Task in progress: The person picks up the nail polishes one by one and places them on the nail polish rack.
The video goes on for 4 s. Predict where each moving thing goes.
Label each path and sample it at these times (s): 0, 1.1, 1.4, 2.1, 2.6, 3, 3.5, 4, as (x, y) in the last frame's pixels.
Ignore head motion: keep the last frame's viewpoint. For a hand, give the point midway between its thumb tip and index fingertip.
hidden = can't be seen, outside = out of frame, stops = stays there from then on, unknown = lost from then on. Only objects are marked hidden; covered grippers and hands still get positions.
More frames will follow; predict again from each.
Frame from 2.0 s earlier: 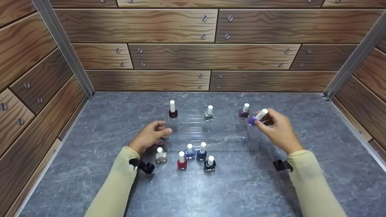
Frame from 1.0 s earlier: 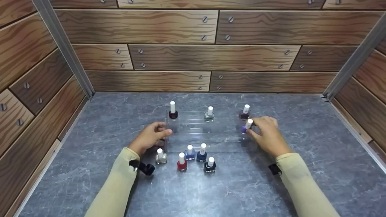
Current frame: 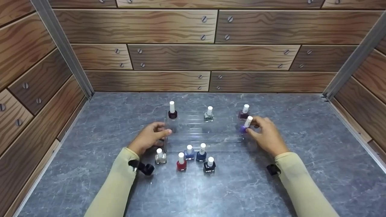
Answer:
right hand: (251, 129) (264, 128) (255, 132) (230, 152) (218, 165) stops

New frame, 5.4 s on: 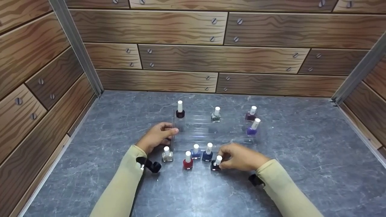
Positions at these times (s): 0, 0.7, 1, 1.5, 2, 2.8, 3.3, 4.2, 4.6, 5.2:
black nail polish bottle: (217, 163) (217, 163) (224, 145) (239, 118) (221, 122) (215, 127) stops
right hand: (225, 167) (224, 165) (230, 148) (245, 123) (227, 126) (222, 130) (222, 130) (223, 130) (233, 128) (244, 131)

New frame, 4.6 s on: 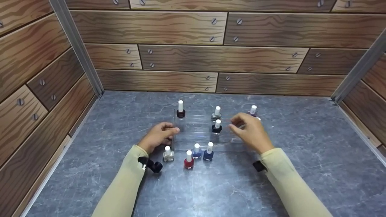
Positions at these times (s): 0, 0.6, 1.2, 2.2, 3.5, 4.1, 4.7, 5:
right hand: (234, 127) (245, 130) (243, 131) (240, 135) (240, 140) (238, 142) (228, 148) (218, 153)

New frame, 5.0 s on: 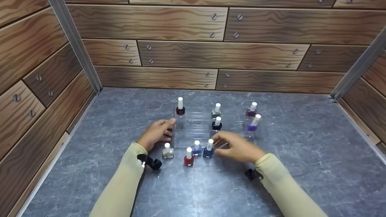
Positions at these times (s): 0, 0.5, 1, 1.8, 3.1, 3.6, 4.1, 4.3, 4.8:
navy blue nail polish bottle: (209, 149) (209, 150) (210, 152) (210, 153) (210, 153) (210, 152) (208, 150) (211, 144) (224, 126)
right hand: (218, 150) (216, 154) (217, 156) (217, 157) (217, 157) (216, 157) (215, 155) (218, 150) (228, 133)

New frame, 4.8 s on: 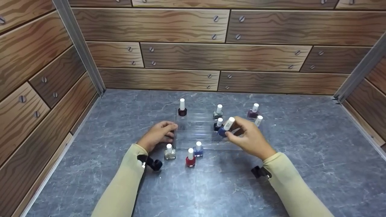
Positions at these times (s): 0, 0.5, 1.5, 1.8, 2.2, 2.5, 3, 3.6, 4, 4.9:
navy blue nail polish bottle: (226, 127) (233, 120) (192, 119) (186, 122) (184, 123) stops
right hand: (230, 134) (236, 126) (198, 125) (192, 126) (191, 126) (188, 126) (199, 122) (250, 124) (250, 125) (246, 128)

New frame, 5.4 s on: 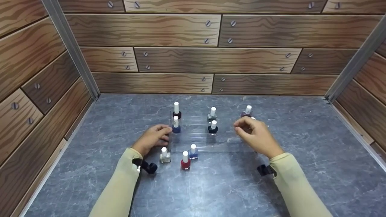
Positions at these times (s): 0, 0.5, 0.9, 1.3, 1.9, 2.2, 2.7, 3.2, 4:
periwinkle blue nail polish bottle: (193, 152) (193, 152) (193, 152) (193, 152) (193, 152) (193, 152) (192, 152) (192, 154) (203, 159)
right hand: (239, 130) (237, 132) (236, 133) (236, 134) (231, 138) (209, 149) (196, 153) (197, 156) (209, 160)

